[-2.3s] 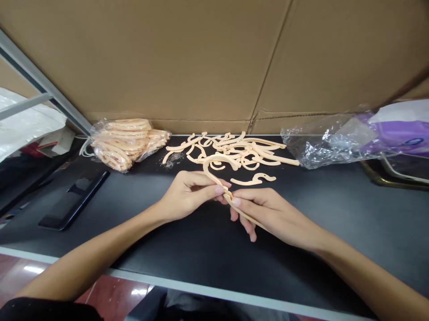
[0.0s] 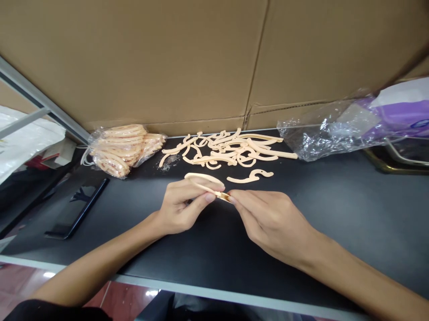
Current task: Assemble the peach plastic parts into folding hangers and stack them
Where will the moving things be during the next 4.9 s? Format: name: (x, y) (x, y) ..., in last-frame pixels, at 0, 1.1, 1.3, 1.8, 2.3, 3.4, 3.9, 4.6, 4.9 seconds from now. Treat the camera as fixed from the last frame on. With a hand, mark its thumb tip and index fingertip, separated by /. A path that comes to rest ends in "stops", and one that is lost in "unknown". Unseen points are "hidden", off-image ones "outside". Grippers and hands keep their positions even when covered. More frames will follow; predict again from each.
peach plastic hanger body with hook: (219, 193) (220, 197) (221, 200) (220, 210) (223, 211) (225, 213) (228, 210) (219, 188) (221, 191)
left hand: (212, 196)/(224, 198) (212, 202)/(218, 202) (214, 202)/(214, 207) (213, 212)/(213, 217) (214, 214)/(218, 217) (215, 214)/(223, 211) (216, 211)/(227, 205) (216, 192)/(220, 197) (221, 192)/(224, 199)
right hand: (241, 201)/(237, 217) (241, 197)/(233, 204) (242, 199)/(233, 208) (239, 208)/(244, 224) (245, 210)/(247, 225) (249, 211)/(247, 221) (248, 209)/(248, 221) (249, 194)/(248, 200) (246, 195)/(259, 209)

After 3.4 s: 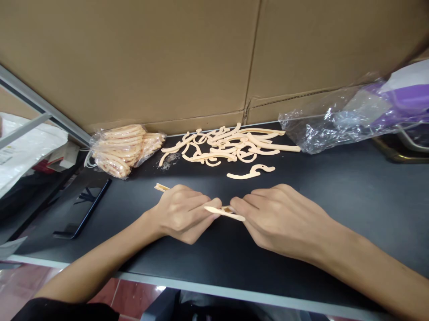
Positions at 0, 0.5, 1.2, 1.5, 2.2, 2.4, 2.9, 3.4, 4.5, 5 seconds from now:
peach plastic hanger body with hook: (225, 210) (228, 207) (218, 185) (220, 187) (201, 165) (199, 165) (199, 166) (202, 170) (213, 192) (213, 190)
peach notched hanger end piece: (252, 172) (252, 172) (252, 172) (252, 172) (252, 172) (252, 172) (252, 172) (252, 172) (263, 174) (259, 191)
left hand: (214, 212)/(222, 208) (215, 209)/(226, 202) (214, 190)/(219, 194) (219, 189)/(223, 197) (202, 167)/(205, 177) (197, 164)/(200, 175) (196, 166)/(201, 171) (202, 171)/(200, 177) (208, 193)/(209, 197) (209, 191)/(214, 192)
right hand: (249, 207)/(247, 218) (248, 206)/(249, 218) (248, 190)/(248, 196) (245, 192)/(259, 205) (266, 150)/(261, 158) (255, 165)/(252, 165) (257, 165)/(248, 166) (253, 180)/(247, 182) (260, 174)/(258, 178) (257, 191)/(259, 197)

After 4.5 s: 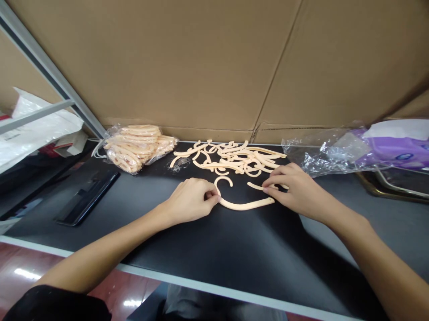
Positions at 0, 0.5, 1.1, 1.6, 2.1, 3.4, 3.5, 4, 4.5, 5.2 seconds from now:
peach plastic hanger body with hook: (220, 198) (221, 197) (218, 191) (217, 191) (217, 191) (217, 191) (217, 191) (213, 188) (207, 190) (205, 189)
peach notched hanger end piece: (267, 188) (263, 202) (265, 195) (276, 198) (276, 198) (276, 198) (276, 198) (277, 200) (278, 195) (283, 196)
left hand: (218, 198)/(217, 202) (219, 196)/(221, 198) (213, 188)/(217, 182) (180, 216)/(183, 192) (176, 222)/(170, 189) (211, 221)/(214, 195) (235, 224)/(240, 200) (247, 212)/(247, 211) (248, 211)/(250, 204) (247, 208)/(243, 208)
right hand: (265, 187)/(262, 191) (262, 202)/(263, 208) (260, 196)/(260, 200) (284, 209)/(274, 194) (287, 244)/(280, 211) (292, 206)/(281, 203) (285, 191)/(276, 189) (278, 200)/(275, 204) (280, 198)/(273, 183) (287, 210)/(274, 185)

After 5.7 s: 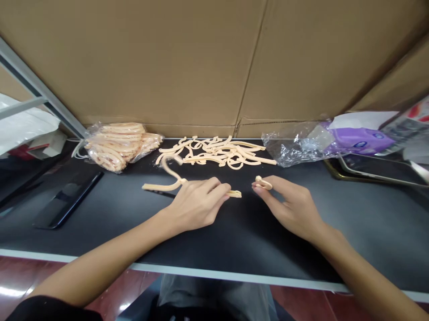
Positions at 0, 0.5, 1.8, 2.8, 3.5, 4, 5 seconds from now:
peach notched hanger end piece: (263, 184) (237, 182) (236, 193) (236, 200) (234, 201) (233, 201) (234, 206)
left hand: (226, 195)/(226, 193) (222, 192)/(225, 185) (217, 191)/(224, 191) (227, 201)/(223, 203) stops
right hand: (258, 190)/(252, 186) (240, 186)/(231, 184) (241, 197)/(234, 200) (240, 202)/(235, 208) (241, 202)/(240, 209) (243, 202)/(245, 214) (240, 208)/(243, 218)

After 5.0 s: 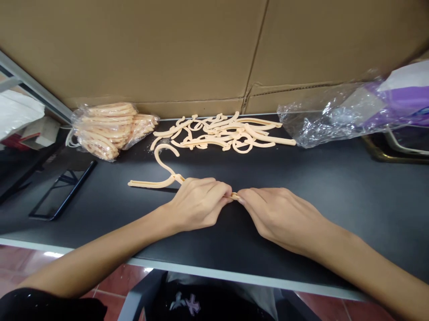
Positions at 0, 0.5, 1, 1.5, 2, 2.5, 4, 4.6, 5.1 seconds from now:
peach plastic hanger body with hook: (178, 178) (176, 180) (175, 180) (177, 178) (178, 175) (191, 175) (201, 177) stops
peach notched hanger end piece: (239, 197) (242, 197) (240, 200) (242, 195) (246, 186) (259, 177) (280, 180) stops
left hand: (230, 196)/(226, 198) (230, 194)/(233, 189) (229, 197)/(231, 199) (232, 195)/(230, 194) (228, 190)/(229, 184) (211, 183)/(218, 174) (151, 230)/(141, 195) (151, 231)/(141, 195) (142, 212)/(141, 191)
right hand: (246, 201)/(249, 211) (247, 198)/(249, 207) (247, 201)/(249, 212) (245, 193)/(246, 199) (246, 189)/(241, 184) (258, 180)/(246, 170) (262, 210)/(259, 188) (262, 141)/(258, 145) (261, 148)/(259, 151)

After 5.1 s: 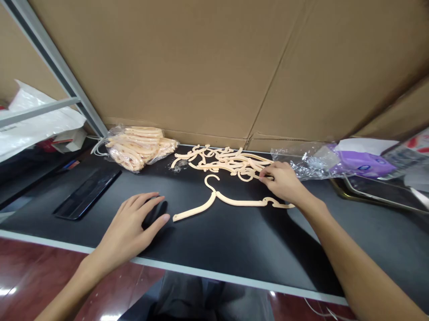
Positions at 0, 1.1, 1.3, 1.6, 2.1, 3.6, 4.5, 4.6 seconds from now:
peach plastic hanger body with hook: (216, 193) (214, 198) (217, 198) (241, 196) (253, 187) (264, 177) (262, 180) (265, 181)
peach notched hanger end piece: (278, 203) (286, 207) (288, 206) (308, 214) (320, 220) (292, 191) stops
peach notched hanger end piece: (264, 173) (182, 175) (177, 198) (180, 206) (192, 187) (202, 193) stops
left hand: (167, 217)/(164, 199) (190, 175)/(191, 186) (188, 202)/(177, 188) (192, 212)/(182, 201) (204, 190)/(196, 186) (202, 193)/(207, 193) stops
right hand: (262, 177)/(260, 179) (214, 211)/(204, 202) (212, 210)/(206, 207) (224, 201)/(223, 202) (235, 192)/(228, 190) (234, 193)/(226, 184) (231, 192)/(227, 191) (232, 192)/(229, 191)

